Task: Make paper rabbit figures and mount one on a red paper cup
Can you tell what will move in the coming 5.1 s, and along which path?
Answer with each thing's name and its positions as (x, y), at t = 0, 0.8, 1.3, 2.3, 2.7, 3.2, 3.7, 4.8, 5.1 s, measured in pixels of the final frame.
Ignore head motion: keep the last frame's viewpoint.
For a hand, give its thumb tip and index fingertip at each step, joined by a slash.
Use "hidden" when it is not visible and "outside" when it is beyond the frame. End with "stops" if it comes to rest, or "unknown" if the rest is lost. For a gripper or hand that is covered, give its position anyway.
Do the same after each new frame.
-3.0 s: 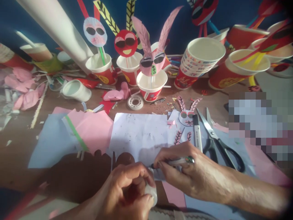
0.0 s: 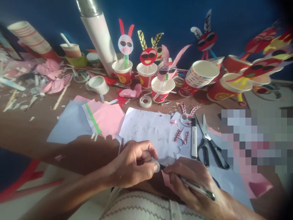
white glue stick: (156, 165) (150, 169) (146, 164) (150, 156) (152, 158) (136, 138) (170, 110) (172, 103) (177, 99)
black gel pen: (188, 182) (190, 188) (180, 155) (162, 140) (192, 131) (202, 144) (195, 128) (187, 143) (192, 144)
left hand: (155, 166)/(155, 163) (156, 169)/(157, 165) (153, 172)/(155, 157) (154, 167)/(153, 141) (154, 172)/(154, 145) (123, 132)/(135, 139) (156, 118)/(160, 108) (158, 108)/(166, 106) (165, 106)/(171, 106)
right hand: (174, 177)/(166, 179) (173, 179)/(164, 179) (170, 157)/(166, 159) (156, 144)/(154, 153) (183, 130)/(176, 135) (195, 150)/(189, 139) (188, 156)/(194, 127) (191, 146)/(187, 140) (196, 148)/(189, 143)

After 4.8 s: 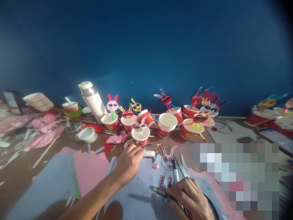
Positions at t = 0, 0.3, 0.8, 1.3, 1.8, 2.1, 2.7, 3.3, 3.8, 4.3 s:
black gel pen: (168, 196) (172, 199) (174, 202) (174, 204) (173, 204) (172, 205) (174, 205) (168, 196) (168, 195) (166, 199)
pen cap: hidden hidden hidden hidden hidden hidden hidden (141, 170) (145, 175) (148, 182)
left hand: (140, 156)/(147, 153) (145, 153)/(152, 151) (149, 149)/(153, 150) (147, 156)/(150, 159) (148, 156)/(149, 155) (145, 157)/(148, 160) (143, 154)/(146, 154) (140, 170)/(141, 170) (144, 172)/(144, 173) (153, 181)/(151, 182)
right hand: (172, 199)/(167, 192) (174, 203)/(168, 197) (174, 204)/(170, 201) (175, 205)/(169, 202) (173, 205)/(168, 200) (172, 206)/(168, 204) (174, 206)/(169, 204) (172, 200)/(166, 194) (171, 199)/(166, 194) (170, 201)/(165, 196)

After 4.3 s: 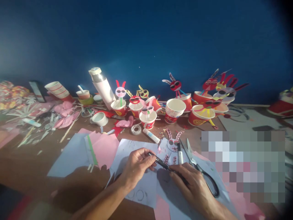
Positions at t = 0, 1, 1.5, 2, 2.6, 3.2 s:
black gel pen: (168, 169) (170, 143) (163, 145) stops
pen cap: (153, 156) (161, 133) (156, 135) stops
white marker with black cap: (180, 155) (180, 155) (180, 155) (182, 155) (174, 167) (174, 176)
left hand: (158, 156)/(156, 157) (133, 173)/(136, 173) (132, 183)/(134, 189) (140, 178)/(142, 184) (153, 164)/(153, 163) (161, 182)/(172, 183)
right hand: (173, 173)/(168, 170) (174, 148)/(171, 137) (179, 162)/(189, 171) (184, 164)/(193, 174) (176, 174)/(172, 166) (170, 178)/(165, 180)

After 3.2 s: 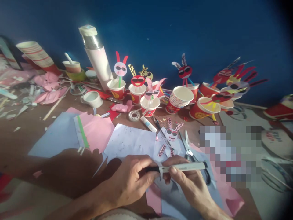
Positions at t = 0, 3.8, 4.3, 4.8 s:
white marker with black cap: (176, 167) (116, 127) stops
black-handled scissors: (190, 154) hidden hidden (180, 146)
white paper sheet: (132, 150) (132, 150) (136, 156) (123, 154)
left hand: (160, 171)/(172, 173) (109, 143)/(105, 143) (113, 136)/(111, 139) (93, 131)/(89, 133)

